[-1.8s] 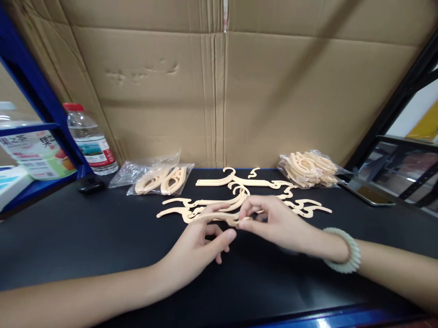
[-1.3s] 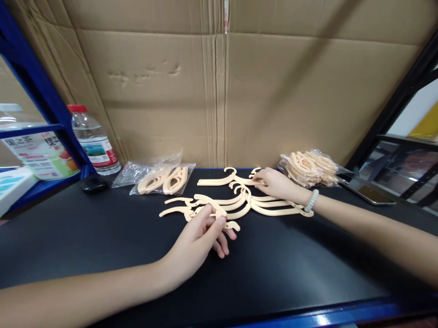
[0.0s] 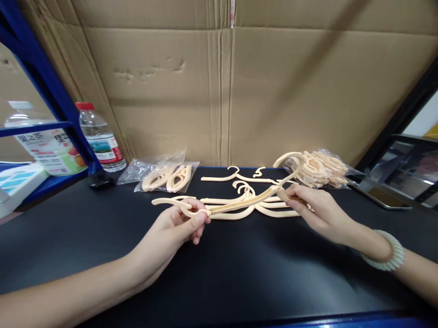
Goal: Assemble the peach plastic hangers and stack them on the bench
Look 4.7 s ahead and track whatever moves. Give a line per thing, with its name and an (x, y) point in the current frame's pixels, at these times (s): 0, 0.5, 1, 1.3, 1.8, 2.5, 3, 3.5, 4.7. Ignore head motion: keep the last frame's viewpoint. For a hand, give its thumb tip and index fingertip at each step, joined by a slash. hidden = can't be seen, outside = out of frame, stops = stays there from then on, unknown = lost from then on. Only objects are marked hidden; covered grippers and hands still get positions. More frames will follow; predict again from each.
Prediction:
peach plastic folding hanger: (277, 189) (274, 199) (273, 212) (271, 217) (265, 189) (253, 207) (255, 209) (256, 204) (255, 204)
peach hanger end piece: (182, 207) (187, 209) (185, 210) (182, 209) (176, 215) (182, 230) (183, 218) (188, 210) (188, 210)
left hand: (211, 213)/(207, 215) (210, 220)/(203, 224) (208, 235)/(197, 230) (205, 228)/(194, 226) (208, 217)/(197, 221) (217, 289)/(238, 268) (219, 278)/(235, 251) (219, 273)/(234, 246) (218, 269)/(236, 248)
right hand: (288, 201)/(288, 207) (291, 205)/(287, 209) (294, 214)/(285, 213) (291, 221)/(283, 219) (286, 208)/(281, 211) (278, 218)/(274, 223) (280, 215)/(275, 215) (276, 223)/(267, 194) (254, 174)/(246, 177)

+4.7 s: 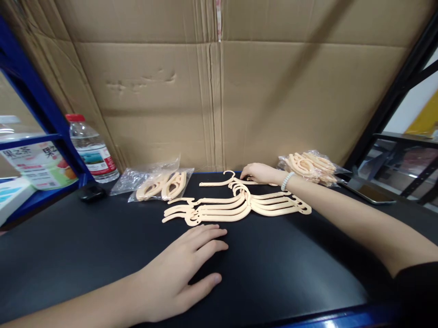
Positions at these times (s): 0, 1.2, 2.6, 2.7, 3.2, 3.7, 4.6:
peach plastic folding hanger: (232, 179) (232, 179) (251, 194) (277, 199) (272, 214) (274, 221) (262, 210)
peach hanger end piece: hidden (204, 218) (174, 210) (173, 210) (178, 215) (184, 221) (174, 224)
left hand: (215, 276)/(232, 252) (217, 228)/(213, 233) (197, 218)/(191, 221) (197, 219)/(190, 221) (201, 230)/(197, 232) (204, 246)/(199, 244) (202, 240)/(189, 240)
right hand: (249, 178)/(241, 181) (241, 195)/(234, 197) (277, 207)/(276, 216) (278, 209)/(277, 218) (277, 219)/(278, 231) (279, 225)/(284, 239) (272, 221)/(284, 235)

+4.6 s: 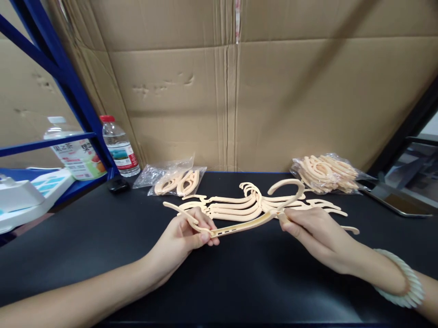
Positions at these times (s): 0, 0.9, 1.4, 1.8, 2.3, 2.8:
peach plastic folding hanger: (275, 212) (275, 200) (268, 205) (268, 204) (266, 205) (263, 209)
peach hanger end piece: (190, 219) (191, 222) (196, 220) (195, 221) (198, 225) (196, 222)
left hand: (216, 236)/(204, 235) (225, 227)/(212, 231) (223, 231)/(207, 235) (220, 240)/(197, 237) (225, 301)/(239, 276) (226, 293)/(239, 248)
right hand: (284, 224)/(297, 239) (285, 211)/(295, 224) (282, 226)/(283, 226) (282, 223)/(282, 223) (278, 225)/(279, 227) (277, 226)/(276, 223)

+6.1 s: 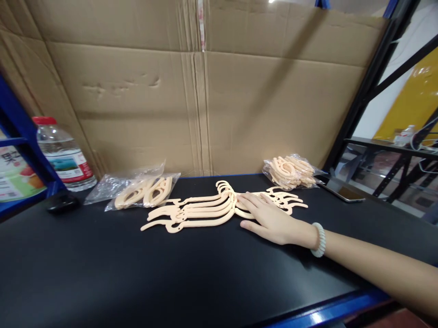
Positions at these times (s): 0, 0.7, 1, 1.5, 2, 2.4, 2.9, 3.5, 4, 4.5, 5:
peach plastic folding hanger: (233, 205) (233, 205) (233, 205) (232, 206) (227, 197) stops
peach plastic folding hanger: (235, 209) (235, 210) (235, 210) (233, 211) (228, 202) (228, 202) (228, 202) (230, 197) (244, 180) (229, 197) (225, 195)
peach hanger end piece: (166, 223) (166, 223) (166, 223) (160, 226) (160, 216) (162, 216) (162, 216) (165, 217) (170, 207) (188, 232) (182, 222)
peach plastic folding hanger: (232, 200) (232, 200) (232, 200) (231, 202) (226, 193) stops
right hand: (241, 224)/(234, 199) (242, 224)/(235, 199) (253, 206)/(247, 195) (244, 224)/(241, 196) (235, 210)/(233, 192) (249, 214)/(243, 202) (254, 214)/(251, 213) (255, 215)/(260, 218) (261, 202)/(269, 201) (254, 221)/(256, 220) (264, 203)/(265, 205)

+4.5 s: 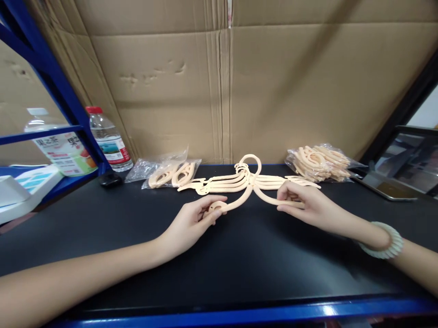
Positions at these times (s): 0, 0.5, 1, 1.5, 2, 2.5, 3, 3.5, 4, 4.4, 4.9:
peach plastic folding hanger: (253, 180) (249, 179) (246, 172) (247, 181) (248, 245) (247, 242) (254, 245) (251, 244) (248, 246) (245, 239) (245, 239)
peach hanger end piece: (214, 209) (208, 200) (207, 197) (199, 194) (223, 200) (228, 200) (229, 203) (228, 201) (232, 201) (233, 208) (233, 208)
left hand: (223, 211)/(227, 200) (217, 199)/(217, 205) (216, 197)/(216, 202) (213, 194)/(207, 196) (231, 207)/(222, 209) (235, 210)/(230, 207) (238, 210)/(237, 207) (237, 209)/(232, 206) (237, 211)/(230, 197) (230, 215)/(233, 197) (216, 210)/(228, 198)
right hand: (278, 206)/(280, 205) (290, 190)/(290, 192) (291, 191)/(281, 187) (288, 189)/(282, 177) (272, 201)/(271, 204) (272, 242)/(245, 215) (274, 264)/(244, 218) (271, 247)/(253, 232) (264, 240)/(242, 222) (264, 237)/(247, 207) (279, 193)/(273, 190)

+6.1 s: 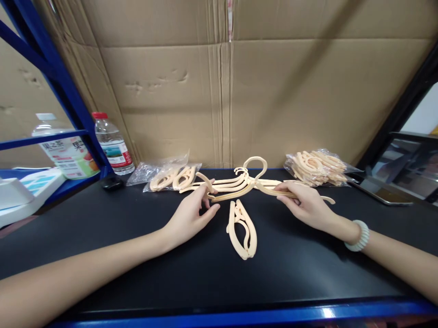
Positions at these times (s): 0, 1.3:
peach hanger end piece: (206, 182) (210, 196)
left hand: (216, 204)/(217, 191) (214, 200)/(215, 206)
right hand: (281, 195)/(276, 193) (284, 190)/(285, 190)

